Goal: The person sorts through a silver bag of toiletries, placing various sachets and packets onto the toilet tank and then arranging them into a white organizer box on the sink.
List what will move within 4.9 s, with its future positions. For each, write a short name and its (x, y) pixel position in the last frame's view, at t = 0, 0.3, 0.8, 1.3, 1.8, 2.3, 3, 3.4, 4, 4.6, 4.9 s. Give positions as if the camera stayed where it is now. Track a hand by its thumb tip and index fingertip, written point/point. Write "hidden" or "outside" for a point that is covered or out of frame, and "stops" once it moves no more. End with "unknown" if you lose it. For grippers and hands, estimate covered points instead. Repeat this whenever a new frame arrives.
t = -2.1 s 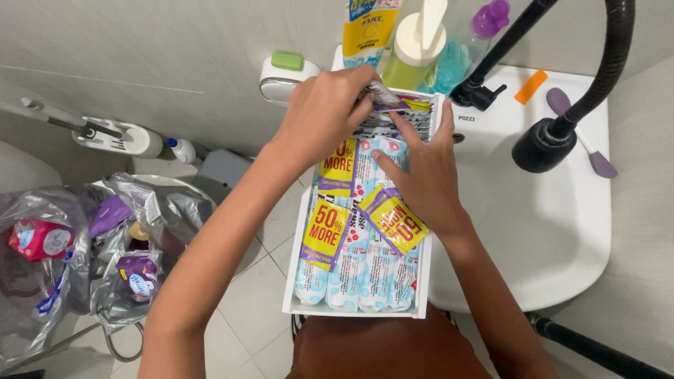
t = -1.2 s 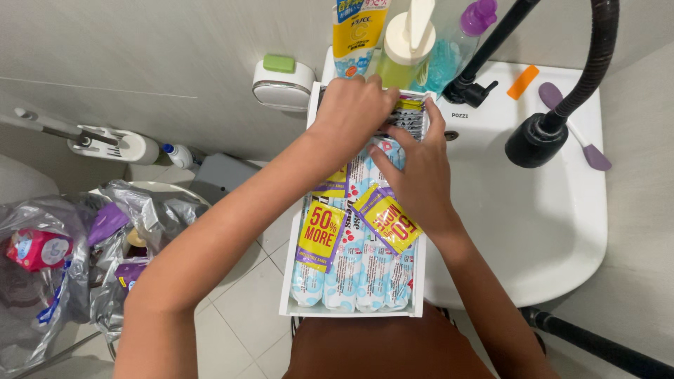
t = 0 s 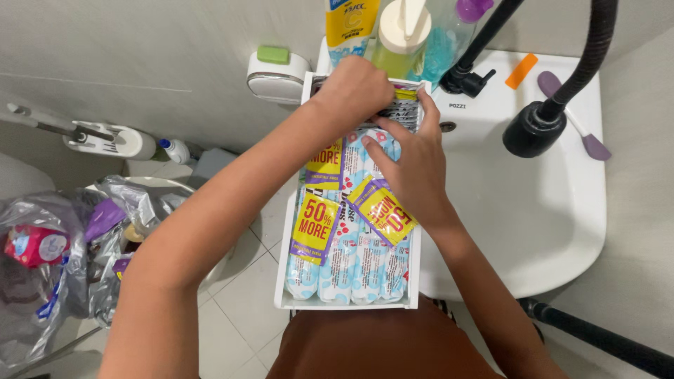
yellow, purple and white Pantene sachet: (386, 214) (386, 214) (386, 214) (386, 214) (386, 214) (386, 214) (380, 214) (416, 167) (388, 103) (374, 94) (375, 91)
left hand: (366, 102)/(367, 100) (360, 102)/(362, 101) (355, 98)/(359, 90) (338, 116)/(335, 107) (345, 113)/(343, 110) (378, 148)/(386, 132) (355, 224)/(379, 168) (390, 197)/(375, 161) (367, 101)/(368, 83) (358, 77)/(367, 72) (360, 74)/(367, 69)
right hand: (365, 144)/(378, 122) (369, 144)/(378, 121) (368, 142)/(379, 118) (369, 145)/(381, 119) (375, 140)/(384, 121) (398, 143)/(403, 127) (392, 202)/(405, 183) (449, 164)/(450, 160) (423, 161)/(439, 146) (379, 148)/(388, 116) (373, 147)/(389, 111)

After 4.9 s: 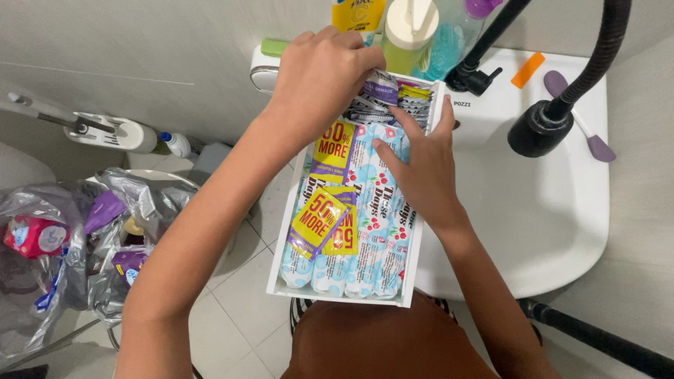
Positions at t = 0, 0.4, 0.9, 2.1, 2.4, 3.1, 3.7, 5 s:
pair of yellow 50% More sachets: (320, 221) (320, 221) (320, 221) (320, 221) (320, 221) (320, 221) (319, 216) (365, 169)
left hand: (364, 72)/(371, 67) (373, 62)/(375, 58) (374, 98)/(376, 96) (373, 103)/(372, 102) (377, 102)/(380, 93) (359, 135)/(360, 103) (325, 198)/(327, 176) (333, 173)/(327, 161)
right hand: (376, 146)/(393, 109) (374, 145)/(390, 110) (377, 140)/(390, 115) (379, 135)/(388, 120) (379, 136)/(388, 123) (378, 141)/(392, 110) (381, 140)/(396, 106) (395, 180)/(411, 174)

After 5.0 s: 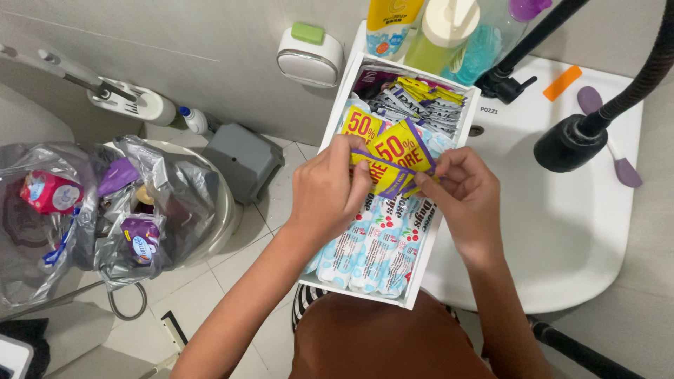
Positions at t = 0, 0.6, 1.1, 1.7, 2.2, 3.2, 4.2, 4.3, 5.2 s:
pair of yellow 50% More sachets: (392, 163) (383, 175) (385, 177) (404, 180) (401, 177) (376, 127) (356, 53) (351, 51) (368, 59)
left hand: (361, 163)/(356, 150) (367, 157)/(361, 132) (379, 163)/(369, 136) (396, 192)/(387, 164) (397, 186)/(389, 171) (365, 127)/(358, 112) (344, 53)/(334, 38) (341, 53)/(331, 37) (356, 64)/(351, 45)
right hand: (421, 177)/(438, 173) (405, 197)/(413, 164) (397, 194)/(400, 165) (421, 187)/(420, 169) (416, 189)/(420, 168) (430, 149)/(435, 113) (381, 104)/(373, 88) (375, 106)/(363, 87) (366, 120)/(370, 103)

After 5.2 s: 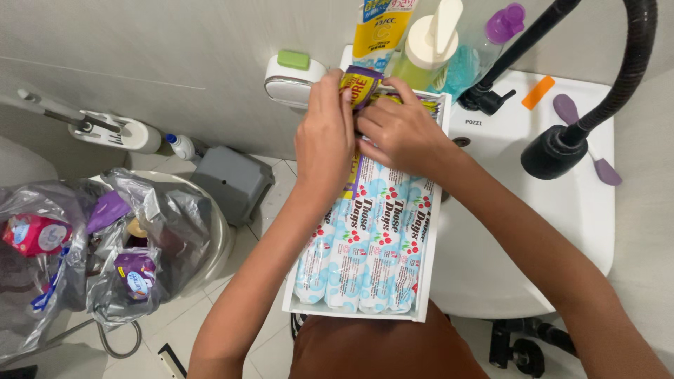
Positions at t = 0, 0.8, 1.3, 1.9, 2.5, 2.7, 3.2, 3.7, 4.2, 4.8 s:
pair of yellow 50% More sachets: (358, 87) (361, 88) (350, 84) (357, 89) (386, 114) (381, 125) (392, 129) hidden hidden hidden
left hand: (346, 93)/(340, 74) (347, 93)/(342, 77) (339, 89)/(327, 70) (341, 91)/(332, 74) (379, 114)/(374, 99) (381, 132)/(371, 109) (379, 128)/(380, 117) (393, 145)/(390, 146) (390, 138)/(388, 137) (385, 142)/(386, 141)
right hand: (358, 143)/(361, 127) (363, 158)/(357, 127) (355, 175)/(374, 110) (392, 134)/(385, 103) (363, 180)/(387, 144) (364, 179)/(388, 144) (364, 178)/(380, 153) (366, 180)/(383, 163) (366, 181)/(382, 163) (372, 178)/(386, 162)

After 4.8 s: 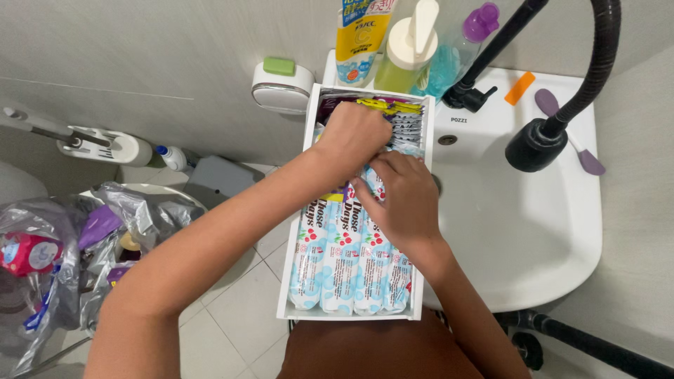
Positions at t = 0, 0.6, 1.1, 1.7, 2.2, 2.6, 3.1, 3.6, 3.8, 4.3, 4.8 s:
left hand: (368, 142)/(370, 142) (349, 118)/(350, 113) (339, 102)/(339, 88) (318, 115)/(313, 103) (348, 117)/(342, 114) (351, 121)/(347, 119) (358, 132)/(356, 128) (386, 93)/(366, 109) (388, 93)/(374, 111) (394, 101)/(401, 114) (357, 128)/(355, 120)
right hand: (356, 180)/(369, 163) (357, 180)/(365, 158) (357, 178)/(365, 157) (396, 141)/(414, 110) (389, 147)/(407, 108) (392, 149)/(397, 117) (393, 149)/(397, 118) (394, 151)/(401, 117) (397, 147)/(404, 114) (402, 148)/(405, 113) (388, 161)/(393, 140)

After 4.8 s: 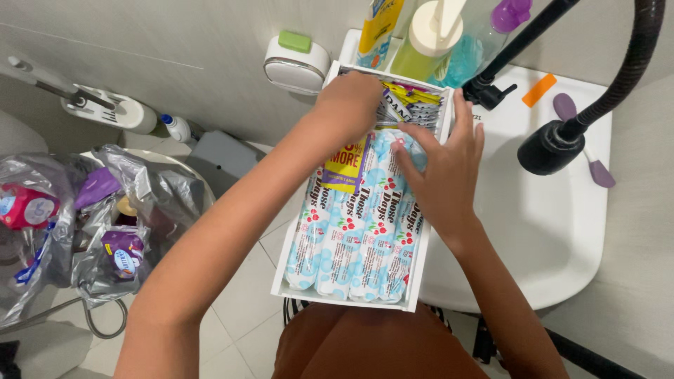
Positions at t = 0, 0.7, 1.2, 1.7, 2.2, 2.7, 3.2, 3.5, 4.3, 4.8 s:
left hand: (368, 113)/(367, 105) (380, 127)/(378, 123) (375, 135)/(372, 110) (377, 126)/(376, 116) (376, 120)/(380, 100) (375, 112)/(369, 112) (377, 124)/(376, 126) (386, 126)/(385, 126) (376, 107)/(381, 103) (372, 124)/(376, 101)
right hand: (396, 148)/(403, 127) (387, 151)/(402, 141) (410, 128)/(417, 107) (406, 115)/(403, 111) (407, 118)/(409, 106) (442, 115)/(471, 90) (433, 119)/(472, 89) stops

